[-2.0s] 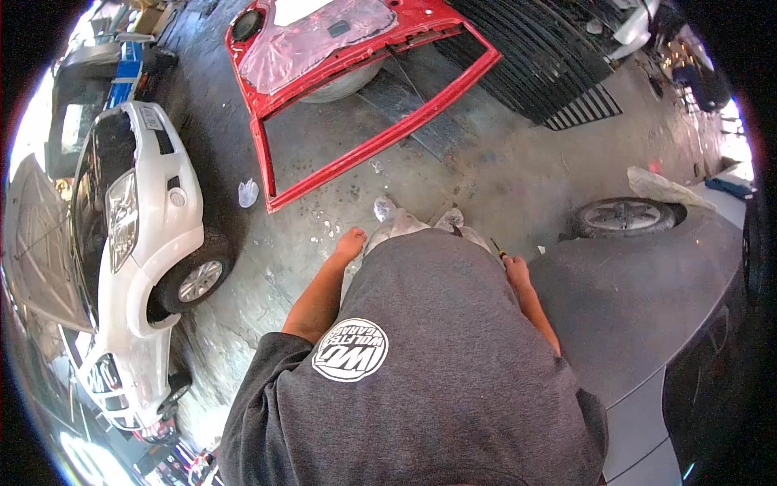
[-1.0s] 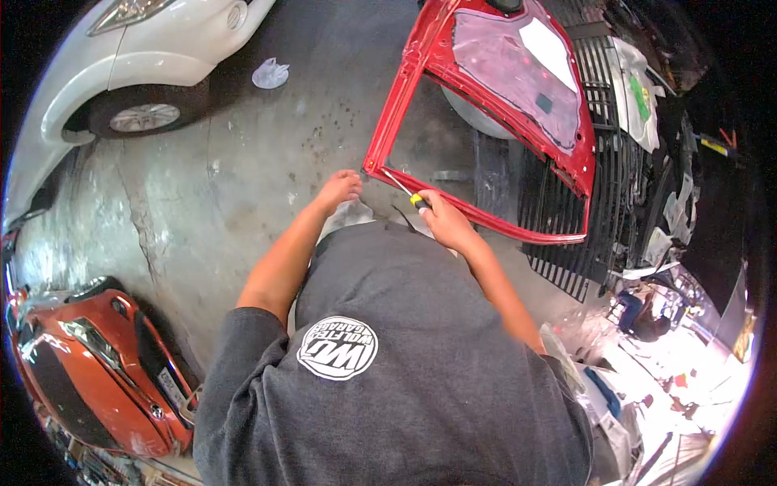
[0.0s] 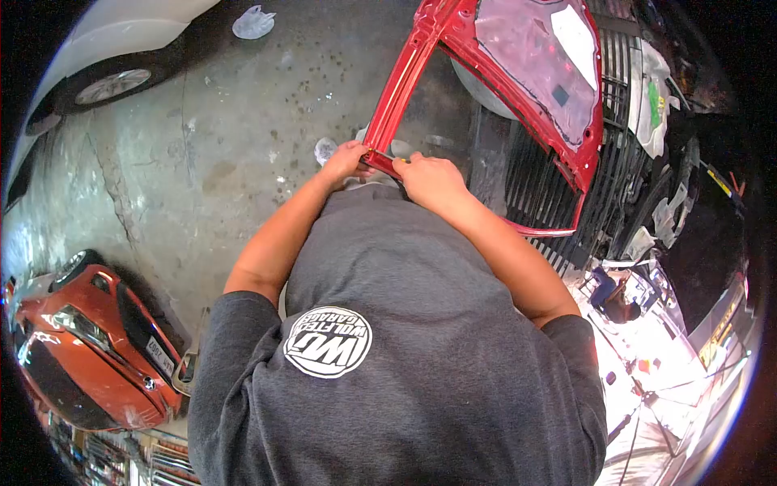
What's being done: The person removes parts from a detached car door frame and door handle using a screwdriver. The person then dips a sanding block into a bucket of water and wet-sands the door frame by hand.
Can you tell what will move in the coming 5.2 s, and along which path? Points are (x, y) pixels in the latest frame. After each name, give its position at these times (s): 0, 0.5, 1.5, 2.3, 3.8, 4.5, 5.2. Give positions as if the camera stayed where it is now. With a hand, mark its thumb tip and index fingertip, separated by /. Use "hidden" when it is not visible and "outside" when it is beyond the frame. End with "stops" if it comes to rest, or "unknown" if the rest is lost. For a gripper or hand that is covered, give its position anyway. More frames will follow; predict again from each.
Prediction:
yellow and black screwdriver: (402, 163) (411, 156) (413, 150) (422, 172) (401, 152) (394, 87) (382, 84)
left hand: (366, 146)/(372, 151) (368, 145)/(373, 148) (372, 143)/(373, 152) (373, 146)/(379, 145) (367, 149)/(362, 131) (375, 152)/(380, 143) (377, 152)/(381, 143)
right hand: (407, 174)/(409, 169) (417, 170)/(413, 161) (421, 163)/(416, 155) (430, 177)/(423, 158) (377, 153)/(371, 151) (371, 138)/(375, 140) (371, 139)/(376, 136)

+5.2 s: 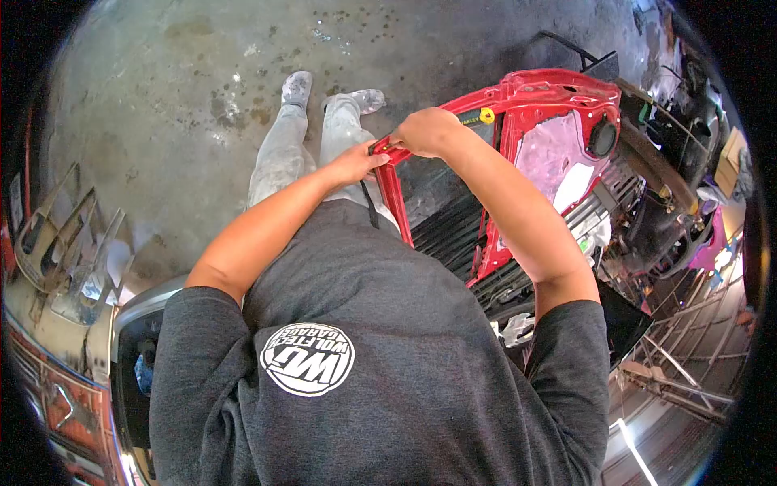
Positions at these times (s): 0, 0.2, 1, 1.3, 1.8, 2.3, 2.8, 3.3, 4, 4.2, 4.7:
yellow and black screwdriver: (463, 119) (466, 119) (458, 121) (455, 146) (458, 171) (441, 177) (457, 187) (441, 169) hidden hidden hidden
left hand: (389, 157)/(392, 147) (389, 157)/(392, 149) (391, 153)/(389, 153) (390, 153)/(386, 154) (393, 151)/(390, 145) (390, 149)/(384, 140) (430, 117)/(415, 111) (494, 84)/(492, 87) (493, 83)/(492, 86) (493, 84)/(493, 87) (472, 82)/(460, 84)
right hand: (405, 149)/(406, 147) (405, 147)/(405, 147) (404, 148)/(407, 147) (398, 153)/(403, 151) (403, 157)/(405, 157) (442, 182)/(437, 185) (460, 184)/(449, 183) (446, 168)/(437, 164) (438, 147)/(442, 137) (438, 148)/(441, 137) (480, 198)/(474, 186)

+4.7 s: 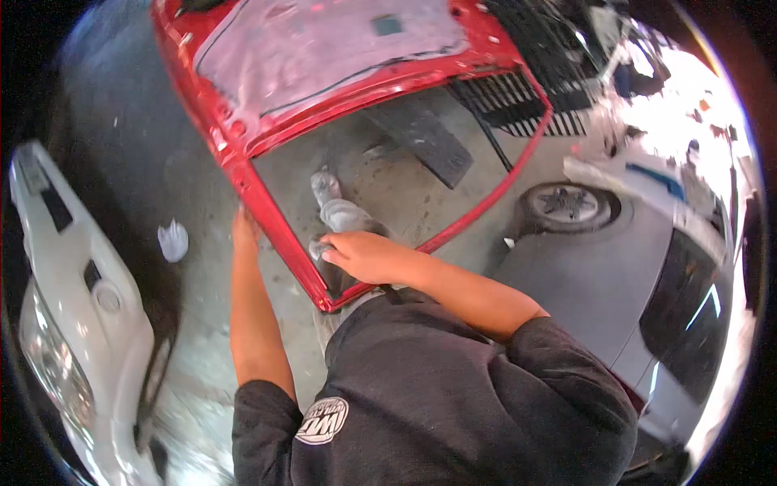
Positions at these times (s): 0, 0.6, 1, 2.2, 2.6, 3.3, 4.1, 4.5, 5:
yellow and black screwdriver: hidden (479, 301) (540, 239) (550, 205) (543, 202) (540, 200) (553, 205) stops
long black window channel strip: (483, 128) (483, 128) (483, 128) (481, 117) (479, 117) (519, 129) stops
left hand: (241, 203)/(251, 198) (321, 323)/(314, 316) (422, 284)/(405, 275) (503, 154)/(495, 161) (497, 157)/(496, 166) (532, 173)/(528, 161) (547, 209)/(553, 199) stops
right hand: (327, 255)/(324, 236) (476, 323)/(471, 296) (541, 252)/(535, 239) (551, 220)/(550, 206) (548, 205)/(537, 199) (546, 211)/(538, 213) (566, 216)/(554, 219) (562, 218)/(553, 216) (556, 220)/(543, 217)

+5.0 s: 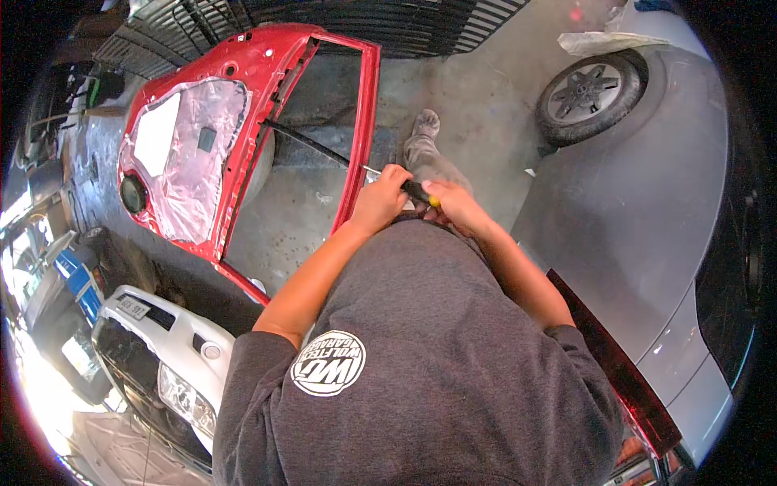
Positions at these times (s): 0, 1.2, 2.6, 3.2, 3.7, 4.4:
yellow and black screwdriver: (407, 186) (375, 170) (393, 170) (427, 162) (426, 163) (447, 211)
long black window channel strip: (306, 141) (301, 140) (293, 150) (279, 178) (279, 212) (257, 248)
left hand: (402, 193)/(409, 174) (339, 153)/(347, 158) (324, 168)/(325, 171) (302, 227)/(303, 237) (298, 300)/(295, 311) (315, 364)/(314, 360)
right hand: (425, 197)/(420, 194) (372, 177)/(384, 181) (389, 171)/(395, 166) (421, 163)/(426, 157) (419, 164)/(423, 158) (439, 215)/(442, 208)

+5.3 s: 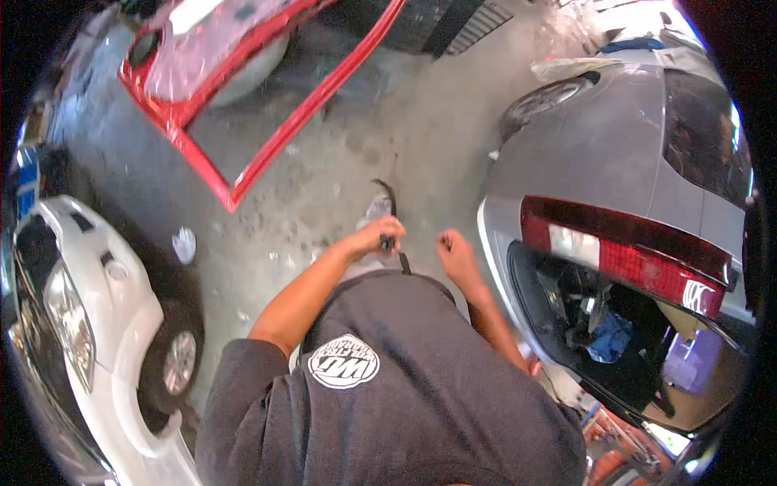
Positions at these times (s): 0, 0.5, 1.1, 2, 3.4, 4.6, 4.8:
yellow and black screwdriver: (446, 242) (321, 323) (314, 370) (335, 362) hidden (338, 372) (352, 367)
long black window channel strip: (392, 209) (277, 303) (276, 328) (298, 311) (281, 330) (309, 340) (306, 357)
left hand: (400, 232)/(403, 229) (305, 295)/(315, 288) (299, 333)/(316, 328) (328, 333)/(332, 308) (305, 337)/(321, 327) (309, 329)/(329, 335) (299, 360)/(322, 334)
right hand: (440, 243)/(443, 241) (313, 331)/(312, 325) (305, 375)/(302, 370) (322, 365)/(321, 357) (306, 376)/(303, 372) (321, 369)/(319, 363) (332, 358)/(328, 352)

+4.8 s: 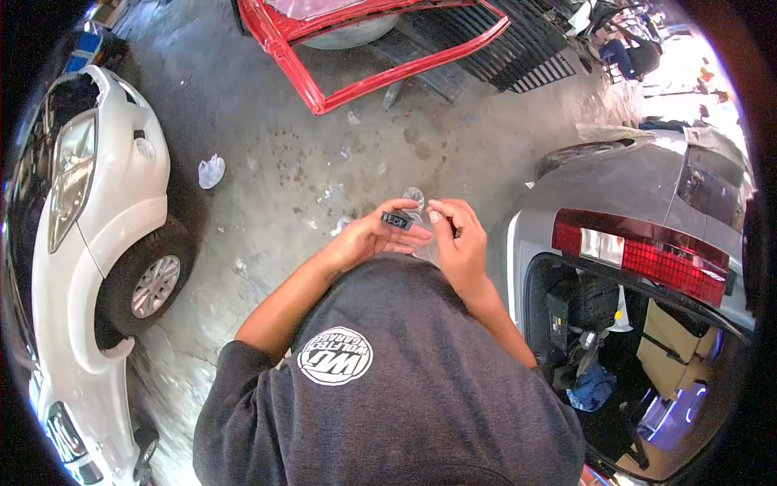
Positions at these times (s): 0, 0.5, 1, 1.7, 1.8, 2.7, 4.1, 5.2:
yellow and black screwdriver: (455, 231) (459, 253) (449, 262) (449, 259) (450, 260) hidden hidden (443, 281)
long black window channel strip: (395, 221) (409, 224) (395, 226) (410, 230) (411, 230) (405, 224) (393, 228) (372, 342)
left hand: (393, 213)/(419, 203) (417, 223)/(416, 211) (412, 229)/(401, 220) (405, 230)/(409, 220) (409, 230)/(413, 219) (410, 231)/(409, 220) (393, 238)/(399, 223) (358, 348)/(355, 332)
right hand: (437, 216)/(436, 208) (428, 237)/(431, 228) (415, 244)/(421, 235) (420, 242)/(424, 233) (419, 242)/(424, 233) (409, 242)/(416, 234) (395, 242)/(405, 233) (432, 259)/(424, 255)

